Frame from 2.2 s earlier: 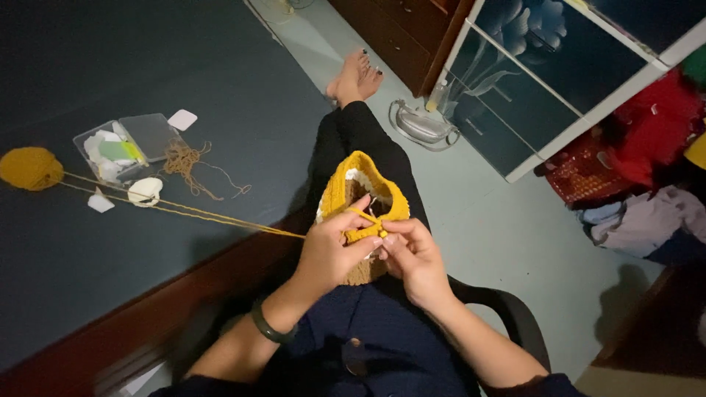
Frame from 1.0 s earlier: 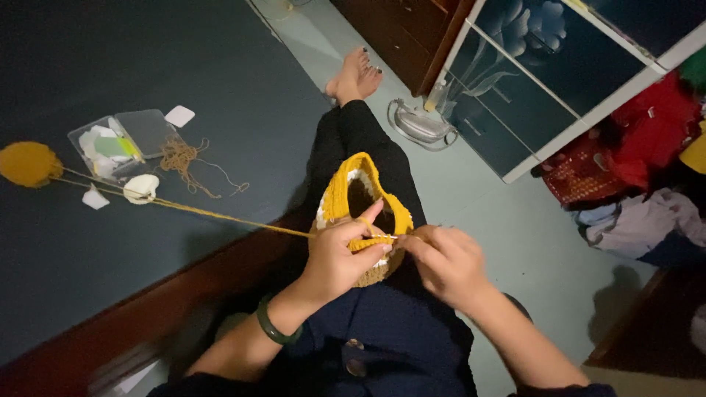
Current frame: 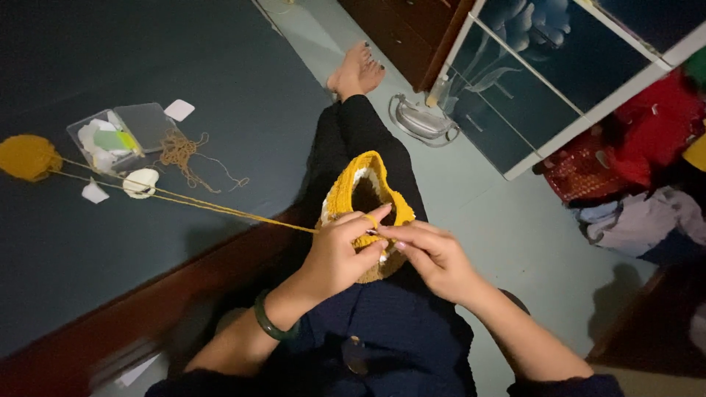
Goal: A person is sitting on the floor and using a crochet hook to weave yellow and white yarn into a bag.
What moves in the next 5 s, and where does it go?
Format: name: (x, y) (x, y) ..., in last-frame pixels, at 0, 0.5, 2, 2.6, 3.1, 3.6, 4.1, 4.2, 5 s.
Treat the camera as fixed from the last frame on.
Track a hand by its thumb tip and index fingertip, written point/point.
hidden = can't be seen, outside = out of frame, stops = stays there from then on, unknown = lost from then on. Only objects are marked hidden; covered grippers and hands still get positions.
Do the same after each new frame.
yellow-handled crochet hook: (393, 237) (407, 238) (398, 241) (404, 246) (400, 247) (390, 248) (403, 248) (403, 247) (389, 247)
left hand: (382, 245)/(388, 229) (373, 241)/(382, 225) (379, 254)/(374, 229) (378, 250)/(377, 230) (377, 249)/(376, 233) (372, 252)/(374, 237) (370, 254)/(374, 243) (372, 253)/(375, 240) (376, 244)/(372, 226)
right hand: (400, 244)/(379, 231) (415, 246)/(388, 236) (416, 245)/(388, 234) (408, 255)/(381, 243) (402, 254)/(378, 239) (393, 249)/(379, 238) (411, 254)/(384, 247) (408, 256)/(383, 244) (398, 251)/(378, 236)

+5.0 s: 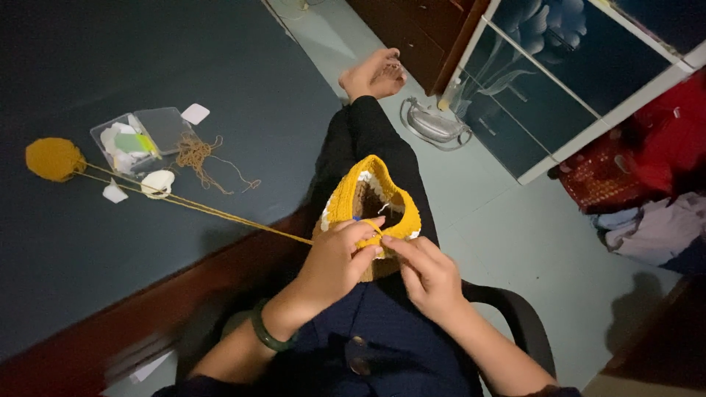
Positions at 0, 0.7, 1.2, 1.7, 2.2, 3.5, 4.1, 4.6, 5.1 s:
yellow-handled crochet hook: (396, 249) (402, 244) (416, 247) (418, 248) (420, 247) (414, 241) (436, 246) (399, 232) (400, 215)
left hand: (382, 246)/(379, 228) (388, 254)/(379, 232) (380, 257)/(376, 252) (378, 258)/(371, 255) (378, 261)/(374, 257) (405, 252)/(403, 233) (401, 260)/(400, 254) (387, 244)/(385, 229) (375, 221)/(374, 216)
right hand: (405, 254)/(385, 239) (408, 251)/(401, 241) (422, 252)/(403, 246) (423, 253)/(405, 247) (426, 251)/(405, 246) (423, 245)/(412, 238) (444, 248)/(429, 247) (404, 235)/(386, 221) (407, 222)/(388, 211)

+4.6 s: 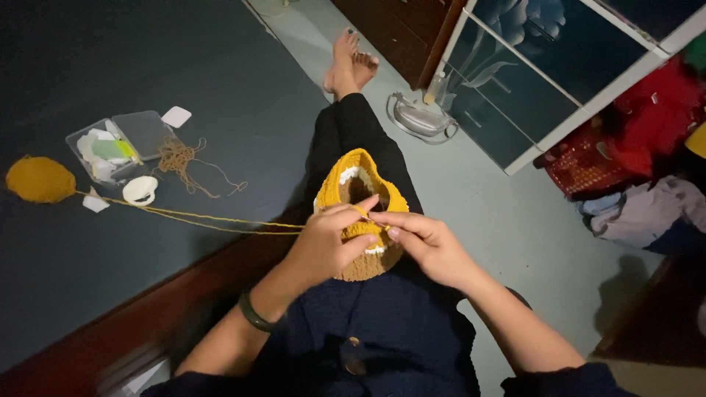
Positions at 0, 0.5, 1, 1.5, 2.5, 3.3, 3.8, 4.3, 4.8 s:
yellow, white and brown crocheted bag: (361, 212) (361, 218) (343, 217) (349, 213) (338, 210) (338, 212) (340, 214) (349, 213) (349, 216)
yellow-handled crochet hook: (387, 228) (387, 212) (388, 225) (395, 230) (383, 233) (393, 232) (405, 244) (382, 233) (393, 234)
left hand: (376, 241)/(374, 226) (363, 219)/(362, 214) (355, 232)/(363, 217) (360, 231)/(374, 205) (358, 239)/(365, 230) (378, 248)/(374, 229) (373, 264)/(380, 251) (364, 242)/(363, 233) (352, 240)/(366, 218)
right hand: (393, 231)/(374, 219) (395, 219)/(376, 208) (399, 229)/(376, 223) (398, 242)/(377, 228) (399, 242)/(372, 228) (408, 234)/(393, 232) (420, 242)/(408, 244) (391, 237)/(371, 225) (399, 237)/(371, 234)

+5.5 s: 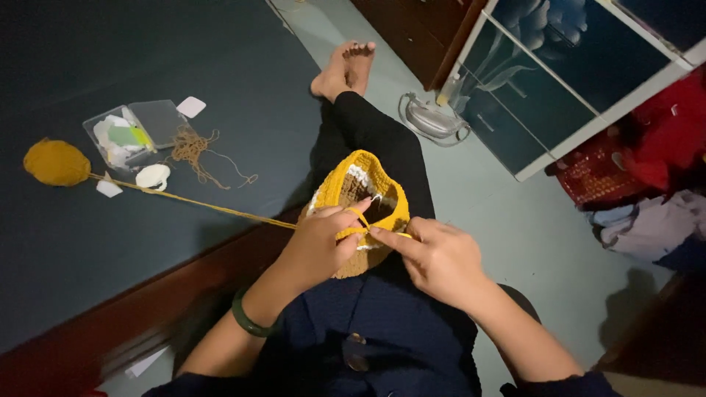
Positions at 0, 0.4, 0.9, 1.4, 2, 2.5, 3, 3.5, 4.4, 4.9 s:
yellow-handled crochet hook: (400, 235) (399, 235) (390, 235) (379, 230) (405, 243) (385, 229) (413, 236) (411, 246) (386, 234) (396, 234)
left hand: (362, 237)/(365, 229) (364, 236)/(362, 235) (359, 233)/(364, 221) (378, 233)/(372, 217) (367, 233)/(380, 222) (390, 239)/(384, 219) (385, 250)/(375, 243) (377, 265)/(375, 255) (351, 237)/(358, 233) (357, 234)/(363, 234)
right hand: (409, 242)/(379, 233) (404, 243)/(376, 230) (391, 246)/(371, 230) (386, 233)/(377, 220) (407, 255)/(381, 234) (392, 231)/(383, 218) (418, 238)/(402, 235) (425, 241)/(418, 249) (403, 235)/(375, 227) (398, 242)/(374, 231)

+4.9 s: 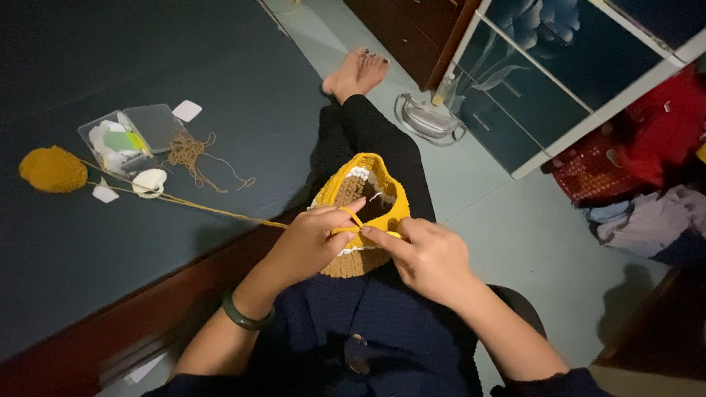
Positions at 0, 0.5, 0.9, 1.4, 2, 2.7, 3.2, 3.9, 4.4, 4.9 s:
yellow, white and brown crocheted bag: (359, 214) (359, 211) (342, 207) (345, 210) (347, 211) (351, 212) (356, 213) (357, 213) (352, 210) (346, 201)
yellow-handled crochet hook: (392, 234) (388, 234) (377, 230) (380, 237) (391, 238) (406, 240) (402, 256) (375, 212) (374, 196) (364, 226)
left hand: (353, 235)/(359, 234) (355, 230)/(360, 230) (362, 230)/(359, 215) (370, 246)/(348, 182) (364, 237)/(364, 225) (366, 266)/(362, 254) (363, 273)/(362, 269) (360, 230)/(356, 236) (351, 213)/(352, 198) (298, 192)/(306, 187)
right hand: (394, 242)/(370, 231) (391, 241)/(366, 227) (376, 234)/(364, 215) (381, 244)/(379, 228) (399, 242)/(388, 236) (409, 240)/(395, 236) (404, 252)/(415, 261) (365, 212)/(378, 221) (364, 212)/(361, 187) (366, 241)/(362, 234)

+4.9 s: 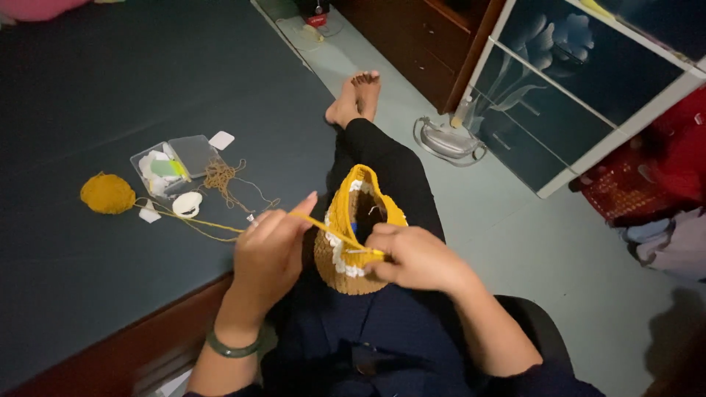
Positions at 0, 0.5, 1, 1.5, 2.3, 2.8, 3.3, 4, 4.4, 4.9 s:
yellow, white and brown crocheted bag: (356, 229) (368, 236) (359, 226) (367, 205) (372, 214) (368, 219) (367, 221) (370, 219) (373, 230) (372, 228)
yellow-handled crochet hook: (374, 253) (380, 298) (394, 264) (408, 218) (409, 214) (401, 220) (399, 220) (406, 216) (402, 222) (387, 204)
left hand: (308, 223)/(316, 218) (332, 244)/(358, 232) (381, 155)/(387, 156) (313, 149)/(322, 147) (335, 213)/(349, 208) (337, 177)/(334, 179) (334, 178)/(329, 163) (364, 221)/(375, 220) (357, 206)/(356, 209) (383, 216)/(371, 222)
right hand: (376, 268)/(373, 260) (384, 295)/(384, 288) (402, 259)/(400, 261) (419, 222)/(409, 217) (408, 226)/(408, 218) (402, 234)/(401, 223) (401, 234)/(399, 220) (402, 229)/(404, 221) (408, 240)/(386, 216) (399, 212)/(380, 192)

